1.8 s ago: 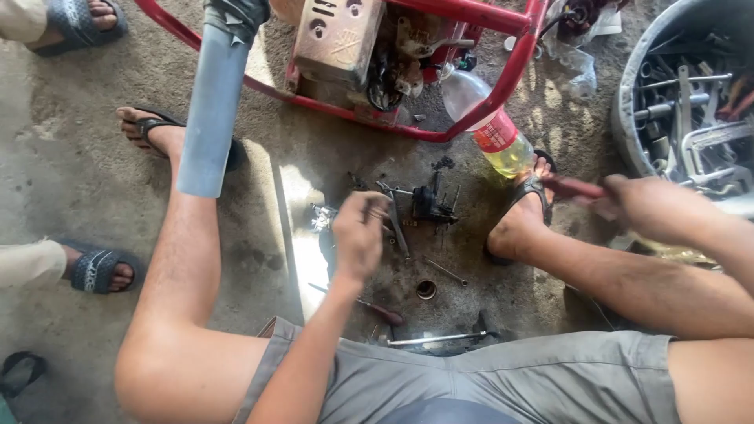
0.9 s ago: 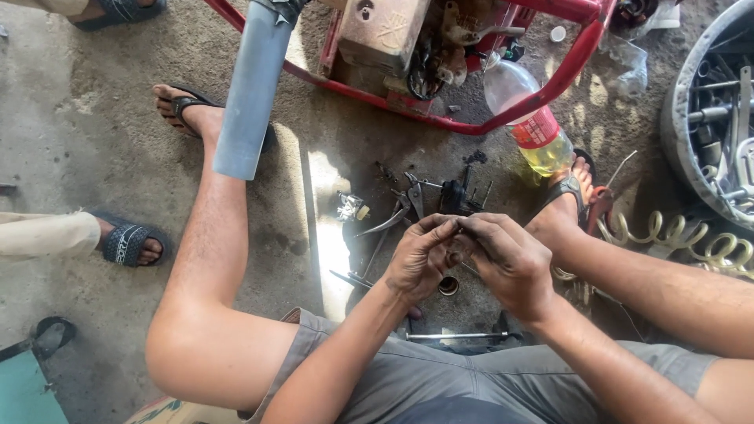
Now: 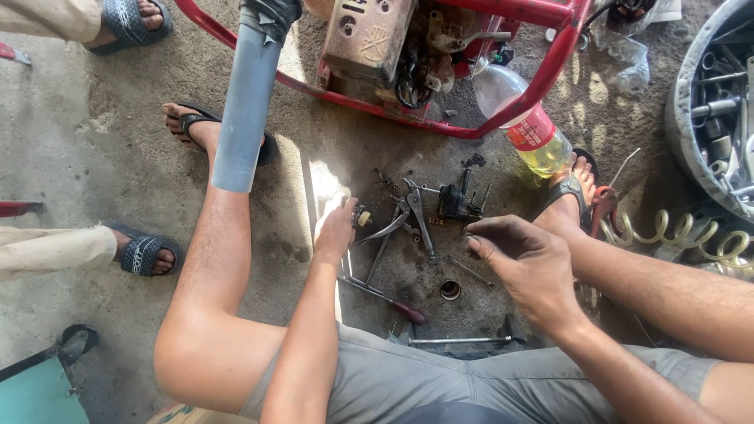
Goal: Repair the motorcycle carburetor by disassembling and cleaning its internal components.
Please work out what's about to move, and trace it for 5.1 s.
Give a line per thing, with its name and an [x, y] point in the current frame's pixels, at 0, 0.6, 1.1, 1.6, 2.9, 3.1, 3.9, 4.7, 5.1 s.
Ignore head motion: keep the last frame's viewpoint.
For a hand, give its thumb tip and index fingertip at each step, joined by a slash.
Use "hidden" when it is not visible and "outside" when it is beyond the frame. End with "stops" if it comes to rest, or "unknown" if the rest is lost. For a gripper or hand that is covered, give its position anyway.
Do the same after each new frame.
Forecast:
carburetor body with yellow float: [357, 216] [424, 236] [418, 239] [417, 241] [416, 242] [417, 244] [408, 238] [403, 232] [332, 222]
small brass carburetor jet: [467, 233] [451, 249] [449, 247] [450, 248] [451, 247] [448, 249] hidden hidden hidden
left hand: [348, 231]/[354, 205] [441, 261]/[426, 218] [437, 261]/[426, 217] [443, 262]/[428, 219] [441, 264]/[428, 221] [438, 265]/[428, 220] [444, 256]/[421, 220] [432, 248]/[413, 215] [382, 236]/[356, 202]
right hand: [467, 241]/[471, 224] [465, 264]/[458, 247] [466, 262]/[458, 246] [464, 258]/[458, 247] [461, 252]/[461, 245] [461, 262]/[457, 247] [446, 246]/[439, 241] [448, 251]/[438, 227] [442, 238]/[443, 230]

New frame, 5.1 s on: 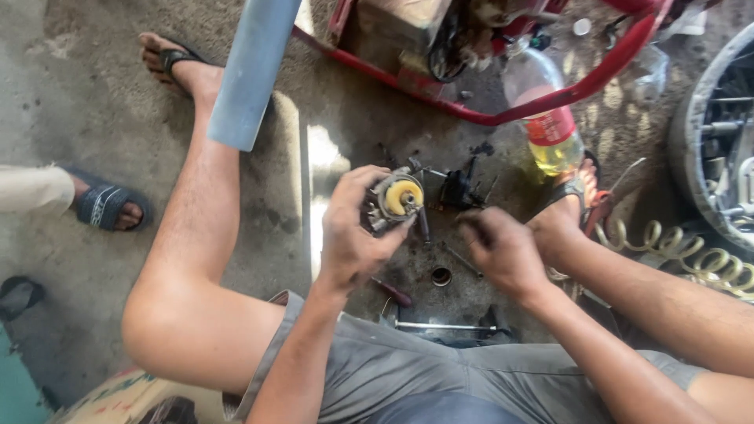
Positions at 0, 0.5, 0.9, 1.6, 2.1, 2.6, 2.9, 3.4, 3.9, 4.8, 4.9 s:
carburetor body with yellow float: [396, 199] [310, 185] [322, 189] [412, 202] [431, 213] [431, 216] [431, 215] [448, 225] stops
red-handled screwdriver: [383, 286] [383, 286] [370, 291] [594, 248] [596, 265] [594, 268] [564, 252] [561, 253] [557, 249] [579, 243] [583, 252]
left hand: [410, 218]/[389, 178] [333, 198]/[295, 165] [346, 202]/[310, 170] [422, 220]/[404, 181] [440, 232]/[426, 190] [443, 234]/[426, 191] [442, 232]/[425, 192] [459, 244]/[445, 203] stops
right hand: [461, 226]/[462, 217] [377, 288]/[374, 285] [376, 281]/[361, 273] [536, 253]/[573, 222] [553, 244]/[533, 252] [553, 247]/[554, 257] [516, 247]/[499, 232] [513, 245]/[496, 242] [508, 250]/[510, 232] [534, 244]/[518, 232] [525, 258]/[535, 237]

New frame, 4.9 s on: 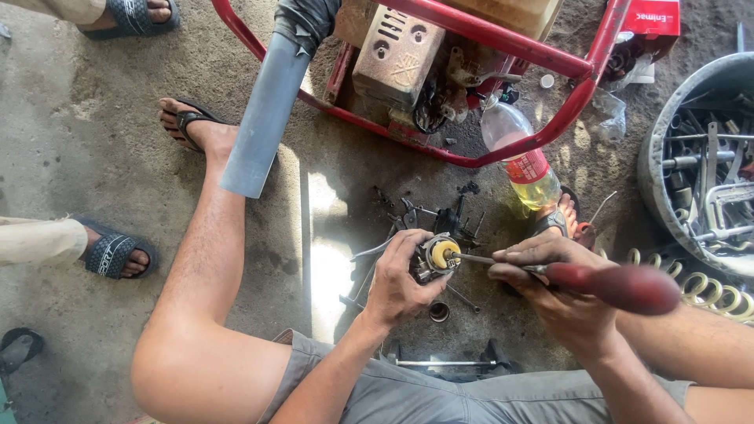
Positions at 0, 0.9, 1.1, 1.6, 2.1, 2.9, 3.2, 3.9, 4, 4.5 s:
carburetor body with yellow float: [437, 256] [436, 256] [438, 258] [437, 257] [436, 255] [402, 243] [356, 230] [333, 234] stops
red-handled screwdriver: [550, 273] [539, 264] [533, 268] [533, 266] [535, 261] [555, 280] [468, 283] [439, 319] stops
left hand: [449, 272]/[433, 237] [448, 273]/[431, 237] [449, 274]/[432, 238] [448, 273]/[431, 237] [448, 271]/[431, 237] [396, 258]/[401, 217] [310, 212]/[358, 208] [311, 220]/[340, 220] stops
right hand: [503, 282]/[510, 263] [494, 274]/[495, 249] [488, 274]/[495, 265] [494, 273]/[498, 260] [502, 262]/[490, 252] [575, 293]/[650, 265] [482, 315]/[493, 287] [443, 338]/[439, 311] [442, 335]/[440, 307] [440, 341]/[437, 316]

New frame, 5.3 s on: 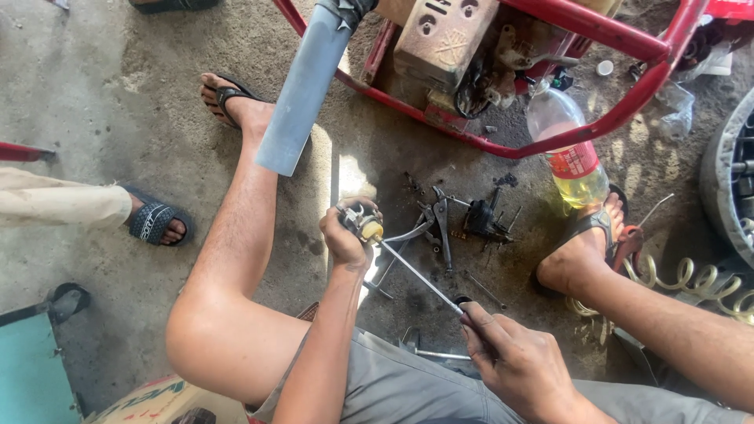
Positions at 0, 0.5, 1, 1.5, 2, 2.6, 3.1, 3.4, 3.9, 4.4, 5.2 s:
carburetor body with yellow float: [362, 223] [364, 226] [354, 215] [341, 211] [405, 238] [425, 245] [425, 250] [424, 249] [400, 236] [389, 228] [410, 232]
red-handled screwdriver: [465, 316] [465, 320] [474, 295] [434, 291] [405, 312] stops
round metal float bowl: [462, 303] [462, 303] [462, 303] [462, 303] [462, 303] [462, 303] [462, 303] [462, 303] [462, 303] [462, 291] [462, 259]
left hand: [339, 208]/[369, 210] [344, 208]/[369, 210] [319, 199]/[352, 195] [305, 196]/[341, 189] [374, 217]/[409, 213] [390, 219]/[429, 222] [399, 220]/[435, 226] [397, 220]/[435, 226] [372, 209]/[408, 212] [362, 205]/[395, 202] [383, 201]/[420, 208]
right hand: [469, 335]/[467, 304] [468, 338]/[470, 312] [477, 315]/[472, 288] [437, 304]/[444, 302] [427, 271]/[434, 265] [426, 267]/[444, 265] [436, 271]/[433, 245] [435, 274]/[432, 262] [464, 245]/[468, 229] [462, 312]/[455, 287] [446, 291]/[450, 241]

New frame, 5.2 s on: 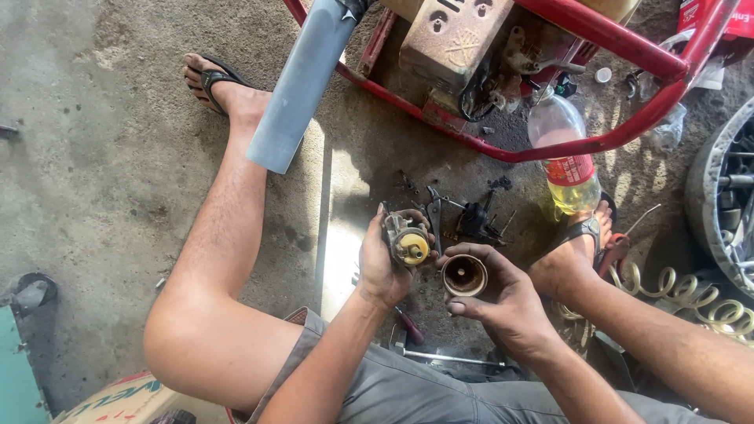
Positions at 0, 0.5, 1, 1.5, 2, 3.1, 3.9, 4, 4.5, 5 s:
carburetor body with yellow float: [406, 240] [410, 242] [419, 244] [422, 244] [425, 247] [429, 250] [430, 252] [430, 252] [425, 252] [437, 267]
round metal float bowl: [464, 276] [475, 258] [469, 260] [459, 262] [473, 257] [444, 260] [441, 276] [444, 274] [436, 274] [462, 284]
left hand: [380, 207]/[419, 216] [385, 209]/[425, 219] [377, 207]/[428, 214] [379, 209]/[432, 214] [384, 210]/[439, 218] [395, 213]/[448, 224] [389, 211]/[454, 232] [386, 212]/[450, 222] [390, 240]/[435, 203] [401, 252]/[468, 217]
right hand: [447, 309]/[450, 255] [483, 281]/[469, 234] [454, 289]/[473, 243] [453, 287]/[476, 237] [462, 278]/[483, 239] [445, 279]/[456, 245] [434, 291]/[453, 258] [443, 287]/[460, 258] [450, 284]/[450, 255] [449, 304]/[470, 265]

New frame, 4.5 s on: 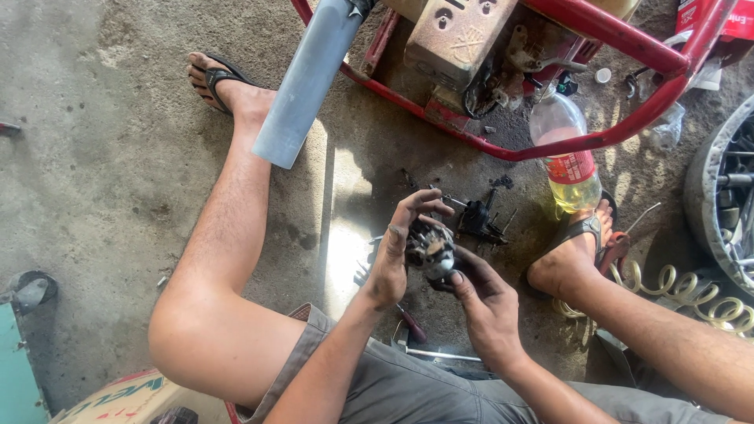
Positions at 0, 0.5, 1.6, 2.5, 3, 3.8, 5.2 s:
carburetor body with yellow float: [429, 245] [441, 258] [443, 249] [446, 247] [454, 222] [519, 203] [521, 214]
round metal float bowl: [439, 267] [463, 275] [461, 258] [465, 253] [472, 225] [523, 197] [520, 196]
left hand: [395, 231]/[439, 196] [407, 241]/[472, 209] [398, 228]/[469, 202] [395, 226]/[479, 205] [460, 221]/[463, 181] [529, 209]/[522, 164] [536, 235]/[522, 204]
right hand: [453, 277]/[453, 250] [453, 296]/[473, 258] [452, 277]/[467, 241] [456, 271]/[470, 239] [466, 246]/[469, 208] [529, 205]/[518, 180] [534, 201]/[516, 181]

